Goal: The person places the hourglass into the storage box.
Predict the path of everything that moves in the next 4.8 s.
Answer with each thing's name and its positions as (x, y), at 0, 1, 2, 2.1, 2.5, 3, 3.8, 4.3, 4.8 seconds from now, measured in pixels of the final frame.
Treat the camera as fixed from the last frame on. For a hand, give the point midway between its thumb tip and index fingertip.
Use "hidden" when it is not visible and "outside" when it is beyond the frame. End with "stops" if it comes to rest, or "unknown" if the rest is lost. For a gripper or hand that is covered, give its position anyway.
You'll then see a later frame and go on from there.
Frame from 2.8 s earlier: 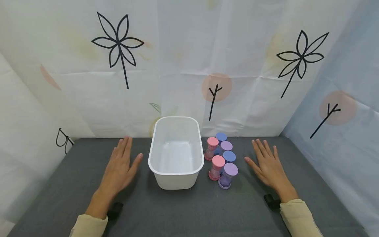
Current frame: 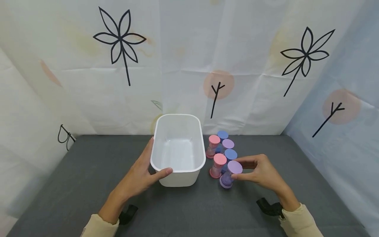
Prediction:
purple hourglass: (231, 174) (195, 131) (167, 129) (168, 131) (168, 132) (168, 132) (168, 136) stops
right hand: (232, 171) (195, 125) (163, 122) (163, 123) (163, 125) (163, 128) (165, 132) (169, 129) (176, 120)

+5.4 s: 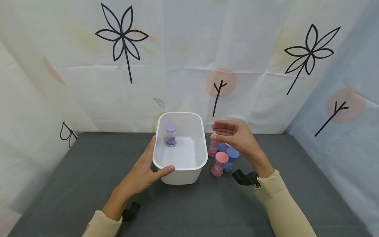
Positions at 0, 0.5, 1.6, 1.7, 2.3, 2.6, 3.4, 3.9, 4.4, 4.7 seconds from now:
blue hourglass: (230, 160) (230, 160) (229, 159) (229, 159) (230, 159) (233, 158) (240, 150) (239, 151) (241, 149) (241, 144)
right hand: (213, 130) (233, 143) (234, 155) (233, 155) (232, 156) (236, 154) (244, 146) (243, 146) (246, 145) (246, 138)

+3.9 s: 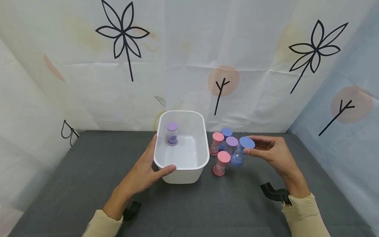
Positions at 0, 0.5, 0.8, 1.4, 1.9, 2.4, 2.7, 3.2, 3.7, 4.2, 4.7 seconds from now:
blue hourglass: (242, 151) (244, 150) (246, 144) (218, 129) (186, 122) (173, 126) (171, 131) (172, 138) (174, 141) stops
right hand: (246, 146) (249, 144) (249, 138) (220, 121) (186, 113) (170, 116) (168, 123) (168, 131) (169, 135) stops

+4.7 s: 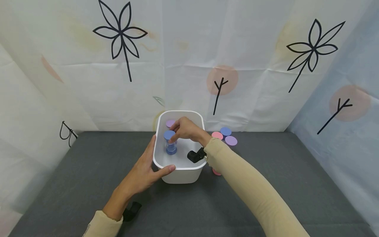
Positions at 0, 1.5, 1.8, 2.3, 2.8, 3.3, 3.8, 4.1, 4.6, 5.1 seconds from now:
pink hourglass: (220, 164) (220, 164) (220, 164) (220, 164) (221, 163) (221, 163) (223, 159) (225, 155) (229, 149) (222, 130)
right hand: (168, 138) (201, 131) (217, 141) (224, 152) (221, 158) (220, 160) (224, 155) (227, 152) (231, 144) (223, 124)

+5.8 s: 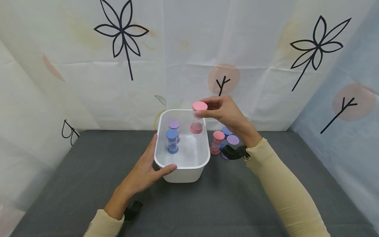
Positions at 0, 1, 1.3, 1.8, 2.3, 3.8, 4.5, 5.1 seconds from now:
pink hourglass: (198, 117) (184, 126) (184, 132) (185, 135) stops
right hand: (196, 111) (179, 119) (179, 126) (180, 132) (180, 133) (194, 124) (230, 134) (236, 136)

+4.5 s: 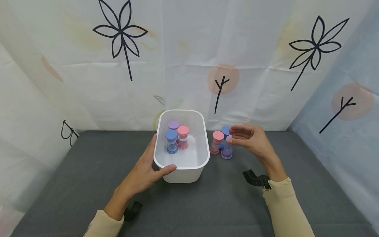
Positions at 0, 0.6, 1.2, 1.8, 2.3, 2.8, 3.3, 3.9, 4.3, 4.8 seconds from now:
purple hourglass: (229, 147) (229, 147) (229, 147) (229, 147) (229, 147) (233, 145) (232, 142) (228, 141) (209, 134) (180, 134)
right hand: (229, 135) (235, 136) (233, 139) (230, 142) (229, 142) (232, 139) (233, 137) (230, 137) (210, 127) (176, 128)

